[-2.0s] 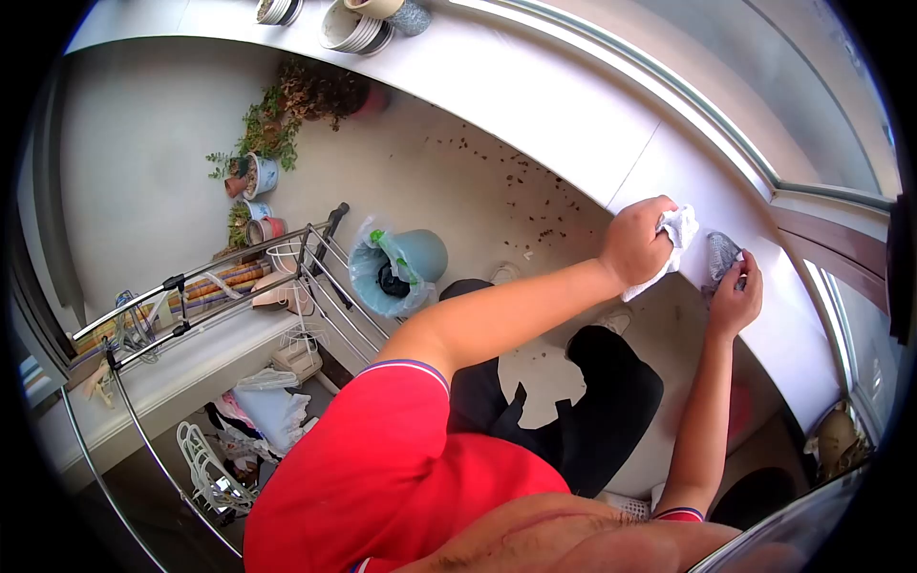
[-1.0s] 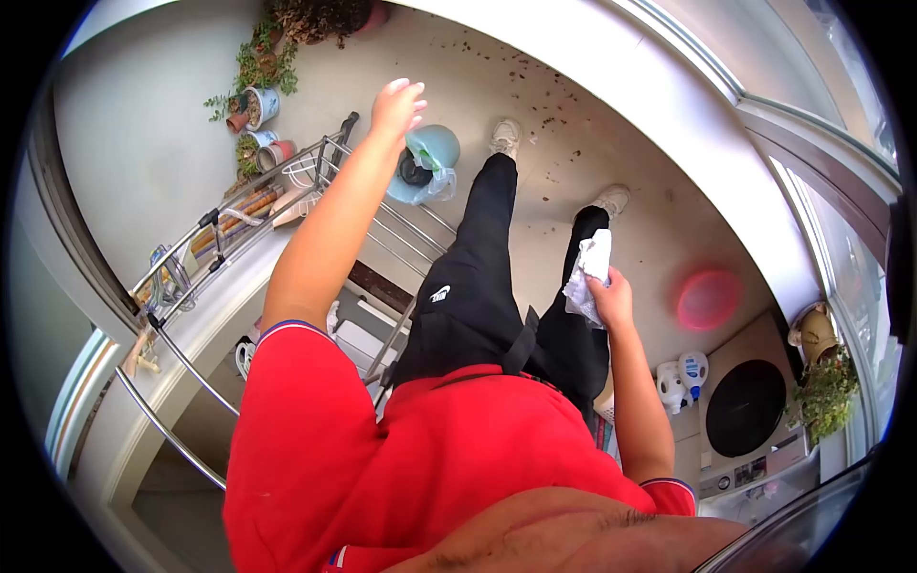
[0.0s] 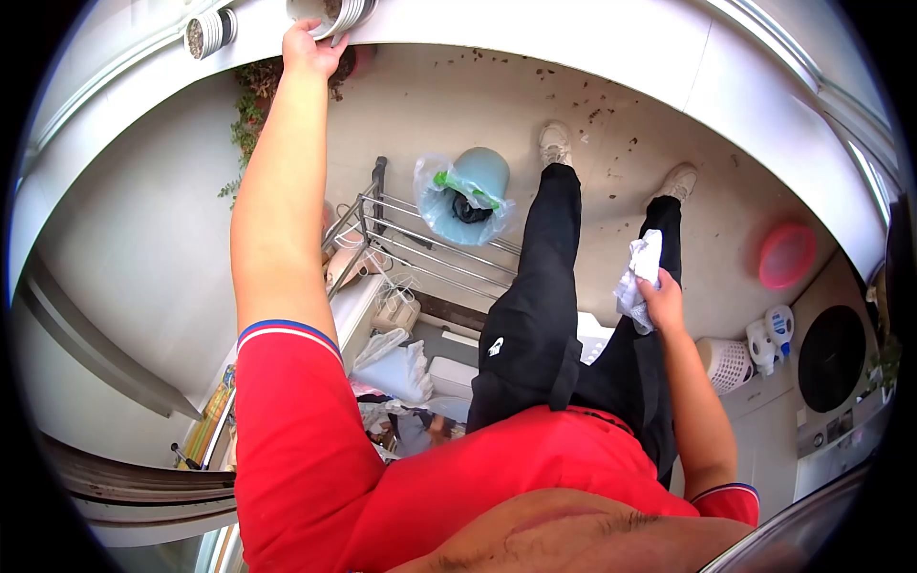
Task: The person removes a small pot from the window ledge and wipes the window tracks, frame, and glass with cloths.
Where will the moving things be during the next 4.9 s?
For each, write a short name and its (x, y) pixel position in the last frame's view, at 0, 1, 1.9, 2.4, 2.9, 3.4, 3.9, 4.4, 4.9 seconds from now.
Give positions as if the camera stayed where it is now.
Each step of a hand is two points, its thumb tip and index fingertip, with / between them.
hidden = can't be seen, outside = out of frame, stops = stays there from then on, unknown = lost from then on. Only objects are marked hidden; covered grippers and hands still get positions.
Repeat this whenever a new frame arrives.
white ribbed flower pot: (330, 14) (493, 27) (810, 147) (862, 229) (881, 265) (885, 275) stops
white cloth: (640, 269) (649, 282) (682, 299) (715, 318) (735, 329) (740, 330) (740, 331) (683, 379) (718, 387)
gray mesh cloth: (632, 307) (639, 315) (661, 341) (694, 352) (716, 357) (722, 357) (716, 359) (652, 420) (695, 425)
left hand: (317, 18)/(320, 15) (463, 58)/(459, 27) (785, 148)/(786, 123) (850, 222)/(856, 202) (874, 253)/(882, 241) (884, 272)/(890, 242) (757, 302)/(754, 287) (653, 351)/(648, 335) (590, 394)/(592, 379)
right hand: (641, 279)/(645, 271) (651, 292)/(653, 281) (683, 310)/(677, 299) (718, 327)/(710, 317) (738, 338)/(729, 328) (744, 338)/(734, 329) (743, 339)/(733, 331) (686, 393)/(685, 369) (720, 398)/(714, 385)

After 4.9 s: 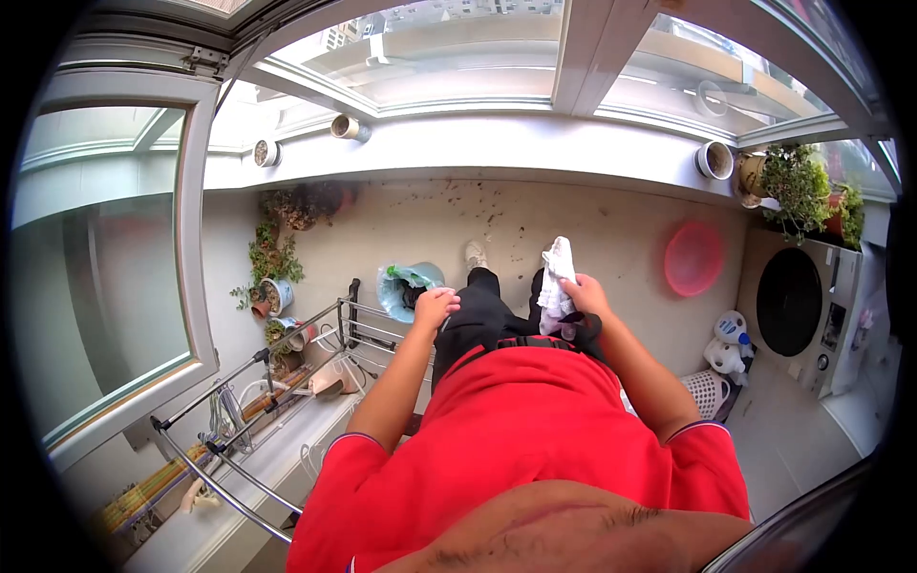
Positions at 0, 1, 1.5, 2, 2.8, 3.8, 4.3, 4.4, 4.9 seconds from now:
white cloth: (556, 279) (537, 90) (406, 179) (464, 143) (385, 168) (427, 173) (427, 175) (431, 179) (441, 181)
gray mesh cloth: (567, 325) (542, 134) (449, 221) (440, 93) (541, 12) (517, 18) (529, 17) (492, 26) (538, 12)
left hand: (450, 290)/(454, 290) (412, 262)/(414, 250) (397, 171)/(403, 164) (442, 113)/(447, 104) (375, 142)/(385, 141) (415, 149)/(425, 150) (420, 155)/(429, 157) (424, 158)/(433, 161) (435, 158)/(440, 162)
right hand: (560, 282)/(558, 285) (558, 69)/(554, 82) (424, 164)/(430, 170) (478, 81)/(442, 94) outside outside outside (517, 2)/(501, 6) outside

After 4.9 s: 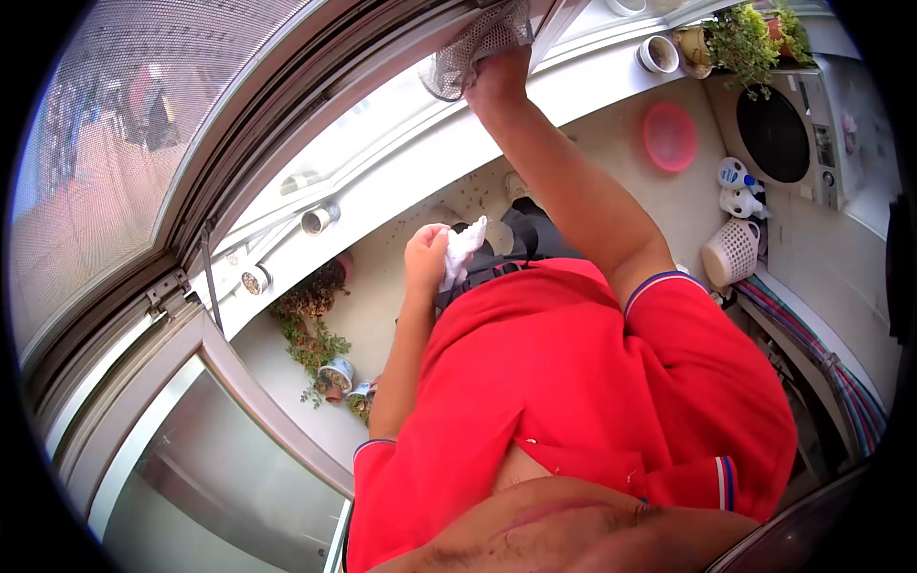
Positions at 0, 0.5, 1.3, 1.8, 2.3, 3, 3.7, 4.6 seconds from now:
white cloth: (461, 248) (470, 246) (482, 243) (494, 237) (498, 237) (499, 239) (492, 246) (485, 251)
gray mesh cloth: (474, 50) (438, 70) (466, 58) (493, 61) (515, 45) (498, 48) (466, 57) (468, 61)
left hand: (443, 232)/(448, 230) (452, 228)/(457, 227) (465, 224)/(466, 226) (478, 222)/(477, 223) (481, 223)/(482, 224) (484, 223)/(484, 228) (475, 232)/(474, 234) (467, 240)/(468, 241)
right hand: (468, 23)/(461, 16) (447, 40)/(428, 41) (478, 22)/(462, 14) (504, 47)/(488, 39) (522, 4)/(521, 26) (507, 7)/(507, 29) (482, 14)/(477, 40) (494, 30)/(483, 48)

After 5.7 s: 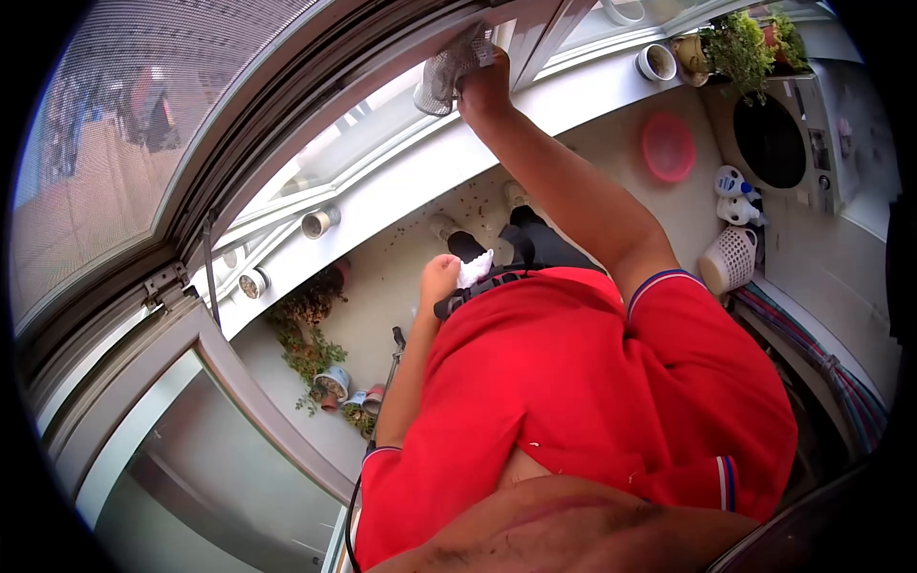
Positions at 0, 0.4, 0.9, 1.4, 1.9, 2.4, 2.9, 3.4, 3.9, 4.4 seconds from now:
white cloth: (474, 268) (475, 273) (466, 279) (450, 285) (448, 289) (442, 290) (444, 284) (434, 286) (398, 273) (347, 272)
gray mesh cloth: (451, 72) (383, 112) (428, 81) (291, 184) (358, 123) (245, 226) (294, 178) (277, 186) (283, 186) (273, 228)
left hand: (455, 260)/(456, 261) (456, 265)/(455, 266) (448, 273)/(450, 274) (430, 282)/(433, 282) (428, 283)/(433, 283) (419, 287)/(424, 286) (422, 281)/(428, 282) (415, 284)/(421, 284) (378, 269)/(385, 267) (286, 243)/(312, 235)
right hand: (452, 43)/(448, 49) (376, 79)/(370, 96) (426, 51)/(413, 42) (290, 155)/(292, 175) (360, 94)/(351, 94) (237, 212)/(242, 208) (290, 147)/(282, 164) (267, 164)/(268, 175) (276, 166)/(275, 180) (304, 256)/(301, 243)

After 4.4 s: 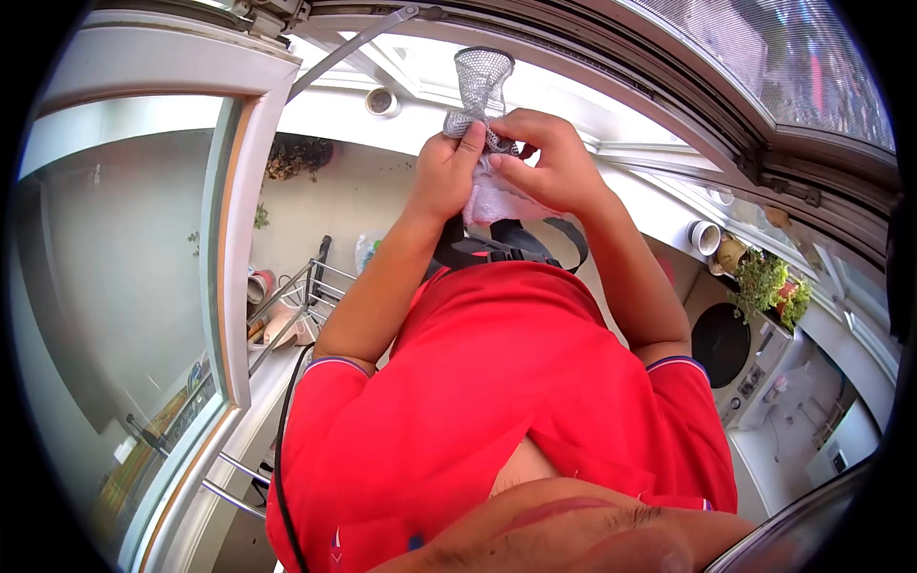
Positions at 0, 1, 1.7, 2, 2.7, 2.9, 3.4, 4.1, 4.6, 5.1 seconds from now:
white cloth: (499, 198) (509, 72) (533, 80) (493, 67) (480, 70) (461, 70) (562, 104) (590, 114) (530, 80) (489, 71)
gray mesh cloth: (481, 95) (449, 27) (455, 35) (432, 21) (419, 26) (411, 27) (505, 53) (531, 57) (465, 35) (424, 32)
left hand: (479, 119)/(490, 135) (466, 23)/(471, 39) (488, 25)/(494, 52) (443, 16)/(460, 40) (429, 21)/(445, 31) (410, 22)/(426, 24) (526, 44)/(534, 59) (560, 56)/(558, 77) (479, 25)/(496, 42) (440, 23)/(455, 40)
right hand: (498, 151)/(494, 136) (634, 88)/(635, 84) (625, 89)/(627, 85) (627, 92)/(631, 86) (627, 95)/(630, 91) (626, 94)/(630, 90) (619, 91)/(623, 87) (621, 86)/(626, 83) stops

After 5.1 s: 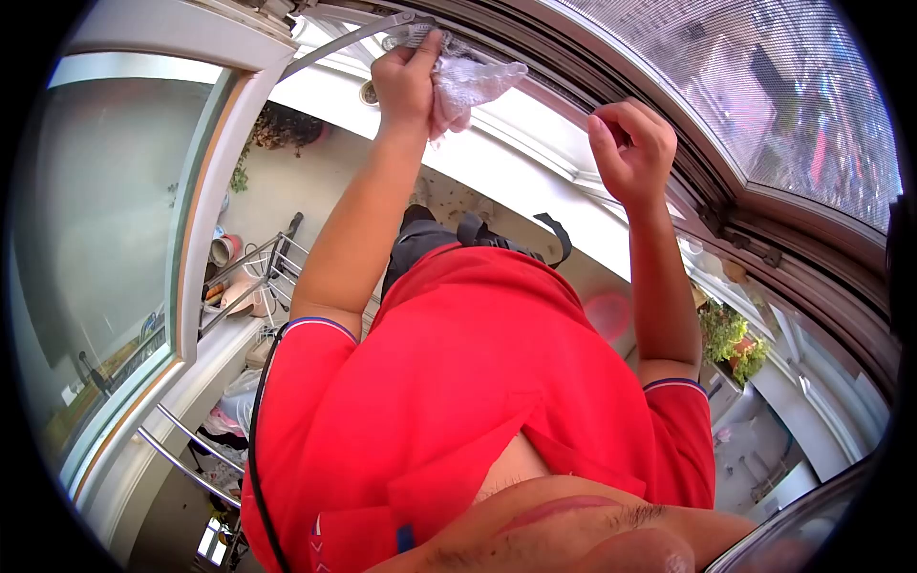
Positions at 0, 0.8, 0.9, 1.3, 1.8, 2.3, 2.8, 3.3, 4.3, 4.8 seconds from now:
white cloth: (468, 86) (494, 116) (499, 116) (510, 109) (500, 99) (614, 134) (648, 188) (656, 182) (551, 107) (424, 23)
gray mesh cloth: (417, 39) (453, 44) (450, 42) (475, 15) (445, 11) (596, 42) (665, 113) (639, 89) (508, 7) outside
left hand: (433, 33)/(444, 51) (483, 37)/(474, 62) (492, 52)/(474, 66) (507, 56)/(458, 23) (450, 61)/(468, 19) (606, 80)/(633, 43) (669, 151)/(653, 148) (664, 132)/(665, 105) (527, 38)/(507, 40) outside
right hand: (591, 122)/(598, 124) (593, 119)/(601, 125) (593, 119)/(602, 124) (598, 116)/(610, 123) (588, 119)/(605, 128) (641, 147)/(646, 156) (700, 191)/(700, 200) (697, 193)/(695, 202) stops

